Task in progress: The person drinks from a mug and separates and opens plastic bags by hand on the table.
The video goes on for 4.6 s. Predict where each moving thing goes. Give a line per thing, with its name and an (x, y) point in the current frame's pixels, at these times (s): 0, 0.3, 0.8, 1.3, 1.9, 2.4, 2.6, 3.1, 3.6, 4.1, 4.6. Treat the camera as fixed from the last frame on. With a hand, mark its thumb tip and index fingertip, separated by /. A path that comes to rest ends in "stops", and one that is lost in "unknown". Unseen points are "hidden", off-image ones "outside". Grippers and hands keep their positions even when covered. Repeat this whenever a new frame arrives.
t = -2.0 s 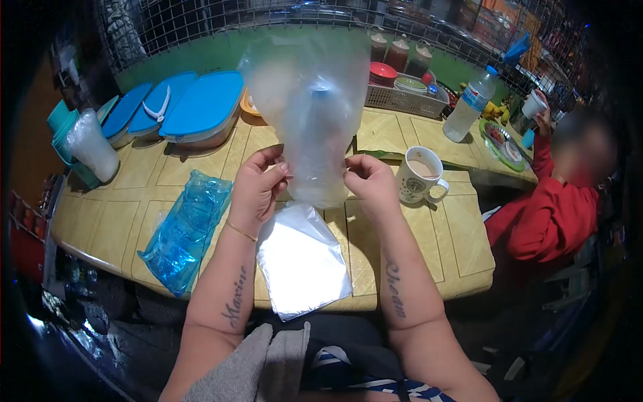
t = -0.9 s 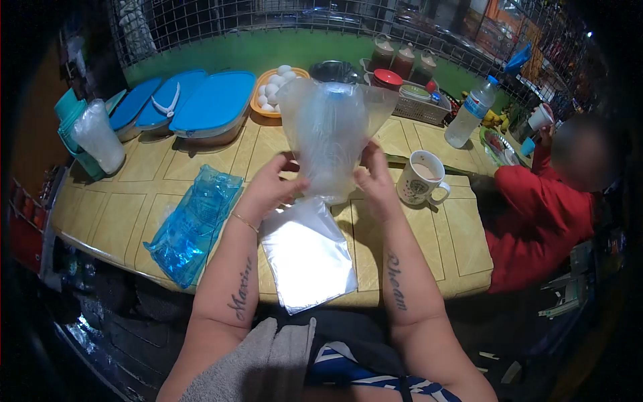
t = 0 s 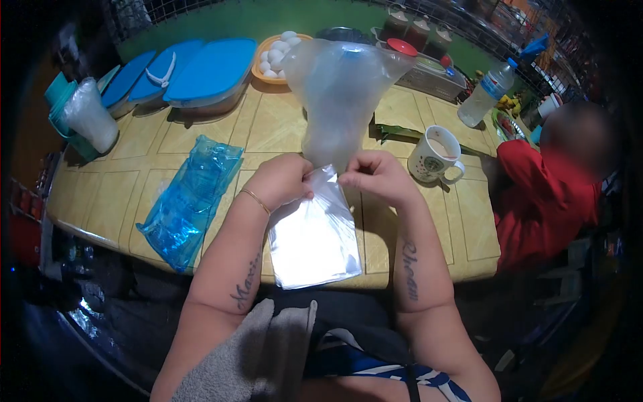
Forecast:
clear plastic bag: (315, 216) (313, 214) (322, 194) (327, 181) (340, 190) (372, 215) (375, 203) (373, 225) (341, 55) (334, 92) (338, 97)
left hand: (309, 198)/(302, 187) (322, 172)/(318, 163) (315, 157)/(316, 133) (293, 131)/(290, 134) (341, 136)/(337, 131) (397, 157)/(367, 148) (391, 154)/(368, 154) (368, 97)/(385, 122) (315, 24)/(327, 12) (306, 121)/(308, 107) (307, 155)/(313, 140)
right hand: (342, 179)/(354, 180) (324, 169)/(336, 151) (362, 145)/(361, 146) (391, 133)/(383, 136) (395, 139)/(393, 133) (468, 214)/(439, 117) (411, 155)/(405, 143) (445, 146)/(435, 144) (425, 51)/(421, 33) (380, 127)/(371, 114) (353, 161)/(343, 146)

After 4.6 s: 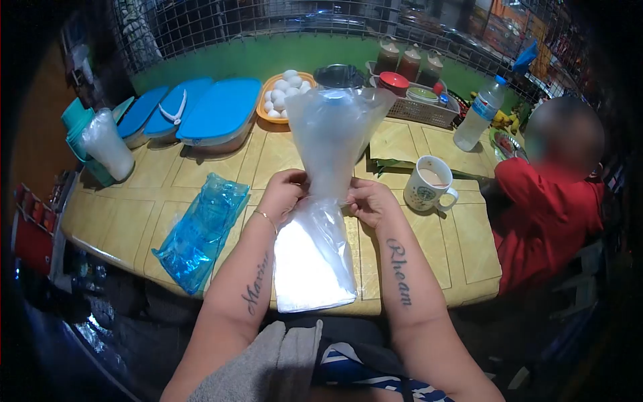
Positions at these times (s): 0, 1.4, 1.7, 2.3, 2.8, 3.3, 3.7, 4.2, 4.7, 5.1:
clear plastic bag: hidden (326, 220) (325, 221) (334, 193) (346, 205) (359, 190) (334, 122) (334, 139) (339, 137) (337, 144)
left hand: (307, 191)/(312, 177) (328, 204)/(326, 178) (319, 185)/(312, 187) (297, 169)/(289, 170) (349, 233)/(340, 215) (285, 102)/(314, 105) (274, 90)/(289, 64) (310, 106)/(315, 78) (312, 180)/(314, 155) (317, 199)/(317, 183)
right hand: (349, 196)/(341, 181) (361, 173)/(365, 172) (370, 164)/(382, 162) (378, 171)/(385, 172) (371, 203)/(387, 197) (443, 150)/(422, 143) (419, 101)/(420, 81) (374, 102)/(368, 93) (354, 171)/(347, 155) (358, 174)/(352, 161)

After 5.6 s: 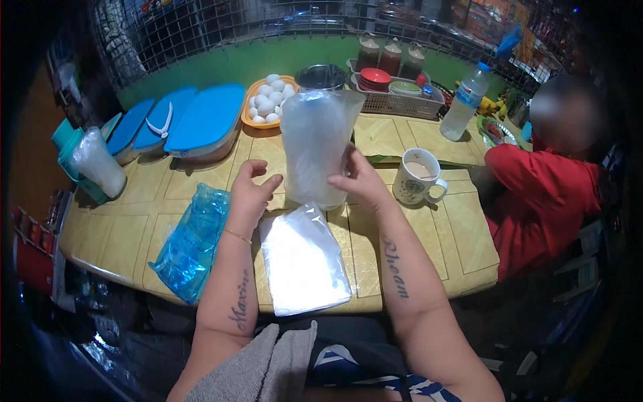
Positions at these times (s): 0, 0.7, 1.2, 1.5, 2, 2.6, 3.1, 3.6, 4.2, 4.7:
clear plastic bag: hidden hidden (304, 255) (304, 247) (303, 249) (303, 229) (335, 204) (310, 222) (395, 180) (435, 164)
left hand: (279, 179)/(266, 168) (269, 179)/(263, 185) (273, 172)/(266, 180) (291, 198)/(276, 202) (298, 215)/(295, 209) (282, 198)/(278, 193) (280, 176)/(270, 168) (293, 191)/(288, 168) (266, 190)/(273, 178) (317, 225)/(321, 215)
right hand: (331, 174)/(335, 147) (295, 246)/(294, 236) (303, 246)/(300, 243) (314, 224)/(316, 217) (323, 197)/(327, 194) (348, 172)/(351, 154) (372, 150)/(373, 146) (328, 197)/(339, 175) (466, 167)/(477, 168) (492, 161)/(486, 145)

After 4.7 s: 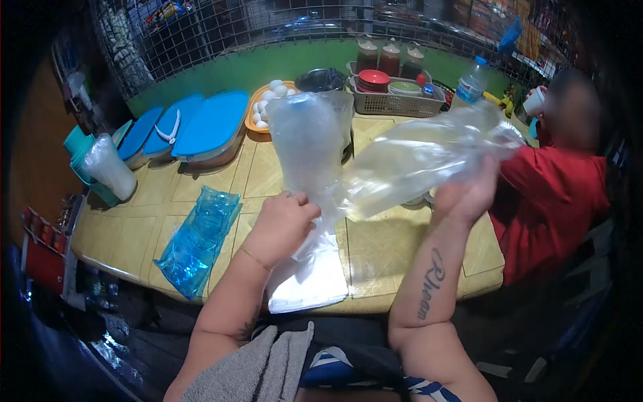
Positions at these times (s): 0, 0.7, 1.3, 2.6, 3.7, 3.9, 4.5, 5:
clear plastic bag: (309, 139) (309, 139) (309, 139) (309, 139) (300, 147) (293, 144) (295, 146) (294, 130)
clear plastic bag: (427, 161) (303, 250) (299, 208) (243, 182) (237, 165) (237, 165) (237, 165) (238, 177)
left hand: (311, 225)/(315, 215) (272, 185)/(285, 162) (236, 137)/(249, 112) (245, 182)/(242, 173) (298, 182)/(287, 163) (299, 186)/(288, 165) (299, 187)/(288, 175) (240, 165)/(234, 156)
right hand: (487, 155)/(480, 138) (321, 180)/(308, 177) (414, 120)/(384, 95) (349, 151)/(353, 147) (314, 96)/(322, 85) (293, 97)/(300, 93) (307, 165)/(338, 121) (336, 166)/(361, 141)

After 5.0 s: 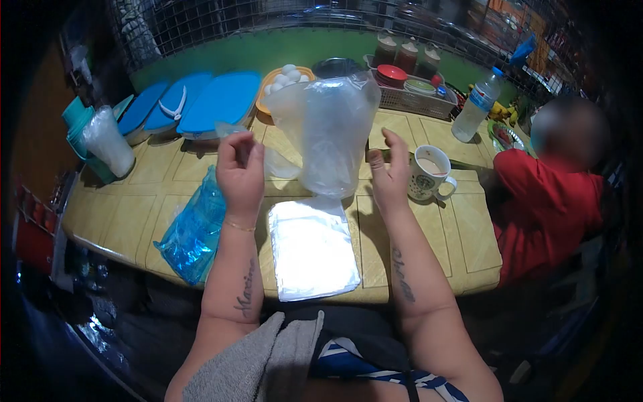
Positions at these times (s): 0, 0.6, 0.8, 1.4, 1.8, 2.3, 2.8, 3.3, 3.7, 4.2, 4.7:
clear plastic bag: (267, 157) (304, 219) (321, 207) (315, 186) (324, 209) (358, 194) (351, 183) (316, 217) (339, 192) (334, 199) (361, 233)
left hand: (262, 145)/(257, 135) (276, 209)/(284, 190) (288, 200)/(293, 181) (284, 173)/(284, 151) (310, 210)/(317, 173) (296, 179)/(297, 177) (300, 170)/(298, 167) (322, 186)/(315, 179) (319, 180)/(310, 174) (302, 171)/(293, 167) (322, 225)/(328, 202)
right hand: (360, 156)/(384, 134) (348, 235)/(352, 224) (422, 154)/(379, 182) (374, 170)/(375, 142) (366, 178)/(364, 157) (426, 146)/(429, 136) (420, 143)/(425, 142) (337, 192)/(341, 178) (357, 200)/(366, 196) (326, 211)/(336, 200) (349, 214)/(349, 192)

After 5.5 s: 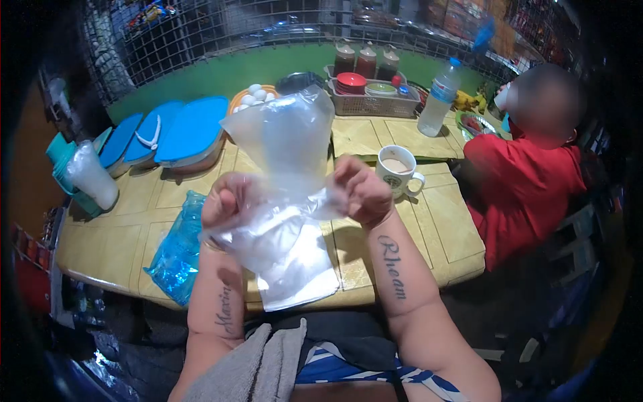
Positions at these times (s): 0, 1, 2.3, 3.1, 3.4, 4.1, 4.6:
clear plastic bag: (276, 223) (291, 134) (298, 139) stops
left hand: (225, 201)/(255, 190) (254, 164)/(258, 153) (298, 187)/(288, 166) (299, 198)/(292, 181) (282, 222)/(273, 211) (273, 188)/(264, 188) (218, 229)/(205, 221)
right hand: (361, 193)/(341, 174) (331, 167)/(328, 149) (305, 182)/(322, 150) (306, 181)/(328, 154) (332, 155)/(341, 146) (287, 226)/(294, 218) (280, 242)/(272, 209)

